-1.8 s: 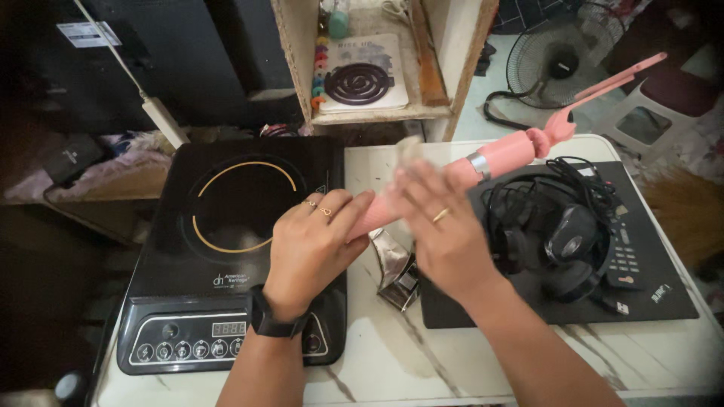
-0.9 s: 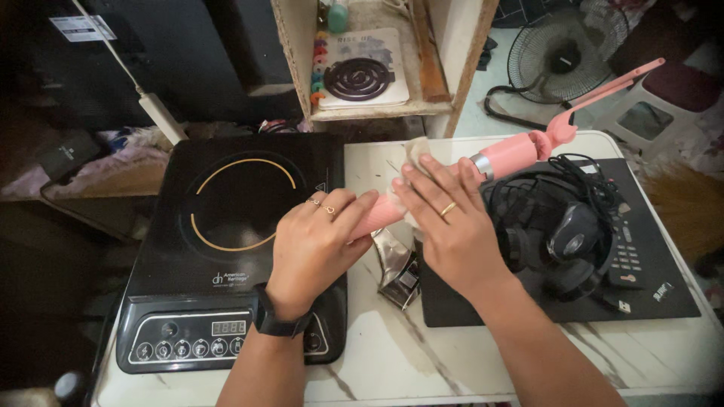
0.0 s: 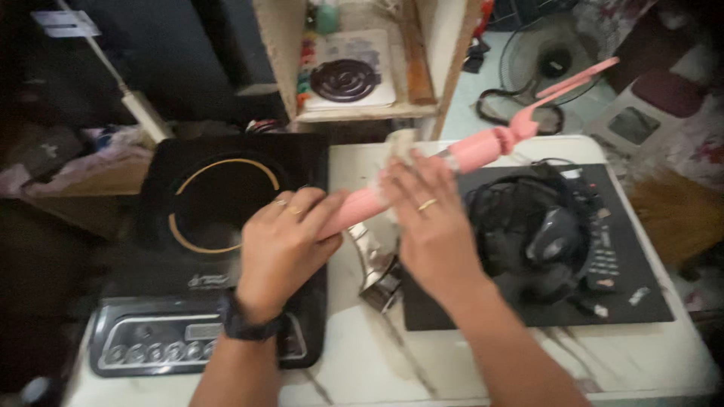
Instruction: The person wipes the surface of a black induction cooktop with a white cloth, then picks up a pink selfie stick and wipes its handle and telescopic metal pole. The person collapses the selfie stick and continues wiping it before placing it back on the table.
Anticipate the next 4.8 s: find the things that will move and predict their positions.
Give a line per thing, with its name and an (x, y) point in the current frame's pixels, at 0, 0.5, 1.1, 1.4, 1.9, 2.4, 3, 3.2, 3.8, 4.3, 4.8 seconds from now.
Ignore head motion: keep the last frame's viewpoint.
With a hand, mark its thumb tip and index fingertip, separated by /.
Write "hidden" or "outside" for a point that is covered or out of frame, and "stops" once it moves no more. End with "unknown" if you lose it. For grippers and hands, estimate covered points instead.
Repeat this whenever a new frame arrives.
pink selfie stick tripod: (450, 159) (448, 147) (440, 163) (444, 162) (411, 180) (455, 159) (442, 181) (440, 173) (406, 190) (409, 192) (440, 187)
white wiping cloth: (398, 158) (351, 170) (389, 156) (347, 175) (433, 155) (378, 161) (467, 192) (473, 192) (433, 214) (439, 215) (482, 193)
left hand: (333, 232)/(342, 198) (336, 227)/(333, 191) (325, 219)/(326, 185) (332, 222)/(326, 190) (330, 223)/(324, 191) (333, 225)/(320, 200) (348, 233)/(340, 207) (319, 213)/(322, 182) (262, 171)/(265, 170) (273, 173)/(270, 172) (242, 174)/(236, 169)
right hand: (402, 213)/(383, 177) (374, 228)/(346, 198) (390, 217)/(373, 173) (362, 230)/(337, 191) (445, 195)/(425, 150) (394, 216)/(362, 175) (493, 196)/(439, 152) (491, 195)/(440, 149) (448, 222)/(410, 165) (460, 229)/(417, 170) (488, 193)/(452, 150)

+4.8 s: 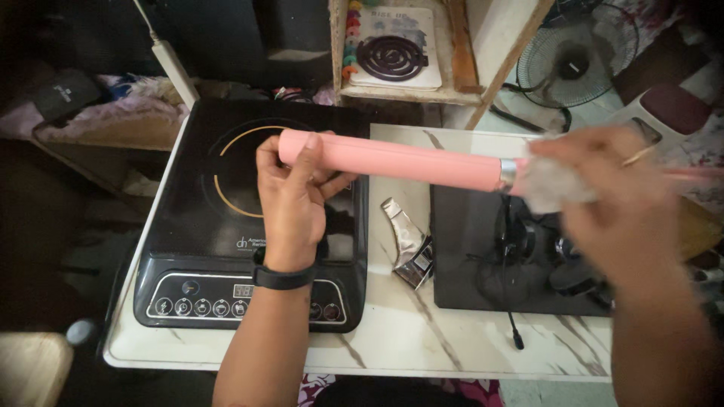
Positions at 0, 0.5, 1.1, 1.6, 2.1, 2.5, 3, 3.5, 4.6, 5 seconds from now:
pink selfie stick tripod: (505, 174) (512, 182) (519, 192) (521, 204) (481, 188) (453, 204) (454, 204) (455, 205) (506, 182) (485, 175)
white wiping cloth: (551, 184) (538, 198) (538, 215) (542, 223) (559, 214) (520, 236) (518, 239) (512, 243) (559, 216) (538, 205)
left hand: (310, 141)/(296, 135) (325, 143)/(299, 131) (335, 139)/(305, 120) (317, 136)/(301, 160) (280, 136)/(280, 144) (261, 138)/(262, 145) (260, 139)/(257, 137) (254, 132)/(244, 127) (284, 143)/(292, 134) (285, 147)/(292, 135)
right hand: (553, 184)/(530, 140) (521, 210)/(527, 162) (524, 218)/(537, 171) (529, 227)/(536, 177) (566, 240)/(557, 165) (530, 255)/(520, 196) (525, 258)/(520, 197) (521, 255)/(519, 202) (567, 227)/(560, 174) (541, 215)/(539, 167)

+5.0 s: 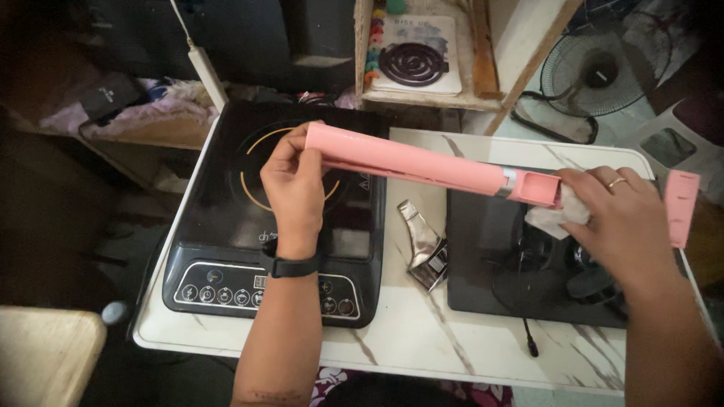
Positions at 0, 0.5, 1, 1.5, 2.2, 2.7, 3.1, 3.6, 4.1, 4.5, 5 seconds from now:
pink selfie stick tripod: (506, 182) (499, 175) (485, 164) (517, 168) (485, 149) (451, 139) (433, 139) (391, 129) (392, 142) (395, 147) (408, 152)
white wiping cloth: (559, 215) (558, 210) (550, 201) (585, 191) (555, 178) (553, 185) (531, 186) (489, 190) (453, 97) (416, 141) (424, 136)
left hand: (312, 148)/(319, 137) (328, 161)/(293, 90) (351, 154)/(307, 101) (377, 160)/(346, 122) (474, 198)/(451, 142) (429, 132)/(415, 105) (410, 129)/(400, 103) (370, 129)/(355, 103) (373, 141)/(359, 116) (381, 146)/(370, 124) (394, 142)/(388, 123)
right hand: (562, 224)/(562, 177) (559, 221)/(562, 175) (562, 208)/(557, 174) (579, 195)/(584, 171) (544, 175)/(551, 152) (553, 181)/(552, 160) (570, 200)/(560, 162) (468, 237)/(471, 212) (464, 188)/(464, 150) (434, 175)/(429, 140) (429, 171)/(427, 147)

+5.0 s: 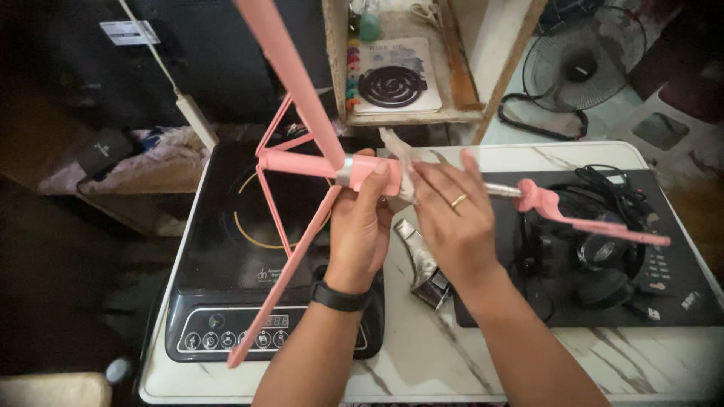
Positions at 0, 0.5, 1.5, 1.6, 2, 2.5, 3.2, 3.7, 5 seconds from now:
pink selfie stick tripod: (394, 177) (393, 175) (371, 175) (370, 177) (349, 184) (342, 189) (243, 159) (224, 184) (253, 181)
white wiping cloth: (405, 162) (456, 175) (450, 181) (452, 180) (448, 190) (443, 199) (442, 151) (434, 137) (420, 205)
left hand: (378, 170)/(371, 152) (360, 170)/(351, 148) (303, 160)/(317, 154) (293, 161)/(308, 153) (256, 167)/(281, 157) (244, 169)/(270, 158) (271, 143)/(239, 122) (256, 163)/(228, 155) (224, 159)/(232, 156)
right hand: (416, 194)/(409, 172) (473, 187)/(471, 173) (474, 196)/(467, 169) (468, 202)/(464, 171) (455, 210)/(457, 179) (447, 215)/(451, 184) (481, 162)/(470, 144) (426, 164)/(419, 132) (407, 218)/(386, 195)

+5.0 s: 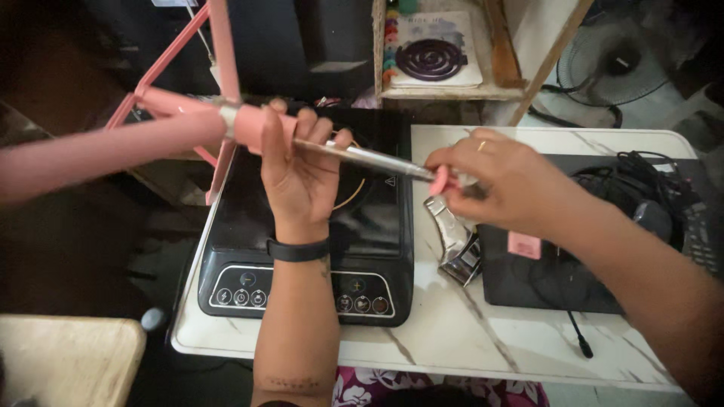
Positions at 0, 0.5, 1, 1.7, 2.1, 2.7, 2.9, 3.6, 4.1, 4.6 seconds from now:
pink selfie stick tripod: (300, 142) (325, 150) (304, 155) (302, 159) (287, 150) (266, 138) (311, 155) (366, 159) (386, 139) (377, 153)
white wiping cloth: (466, 181) (506, 130) (479, 151) hidden hidden hidden hidden hidden (627, 115) outside
left hand: (273, 118)/(280, 116) (271, 124)/(282, 117) (240, 124)/(254, 121) (207, 137)/(237, 115) (308, 89)/(325, 146) (304, 94)/(309, 146) (197, 82)/(212, 136) (266, 90)/(277, 144) (276, 96)/(359, 125) (357, 129)/(360, 141)
right hand: (451, 194)/(431, 168) (424, 190)/(401, 142) (384, 189)/(375, 153) (411, 187)/(433, 166) (400, 191)/(420, 169) (441, 194)/(470, 186) (509, 198)/(532, 183) (576, 202)/(602, 190) (587, 184)/(625, 122) outside

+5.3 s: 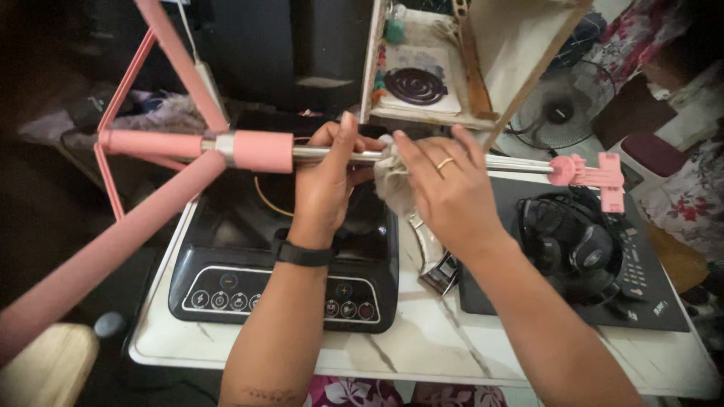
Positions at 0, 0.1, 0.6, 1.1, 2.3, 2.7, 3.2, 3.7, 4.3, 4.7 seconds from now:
pink selfie stick tripod: (311, 153) (312, 153) (308, 152) (324, 154) (336, 169) (337, 171) (265, 161) (330, 173) (341, 176) (356, 178)
white wiping cloth: (391, 175) (397, 178) (471, 203) (489, 195) (481, 213) (478, 217) (363, 209) (516, 200) (639, 226) (624, 230)
left hand: (347, 121)/(354, 146) (346, 123)/(354, 148) (321, 118)/(346, 146) (284, 114)/(317, 146) (249, 118)/(281, 164) (252, 122)/(283, 167) (269, 123)/(294, 170) (247, 119)/(273, 167) (243, 118)/(270, 166) (242, 120)/(265, 167)
right hand: (411, 175)/(397, 136) (419, 178)/(406, 145) (493, 194)/(485, 177) (516, 189)/(512, 162) (497, 196)/(486, 178) (502, 202)/(489, 182) (375, 193)/(370, 168) (538, 194)/(536, 172) (674, 210)/(636, 210) (626, 206)/(622, 191)

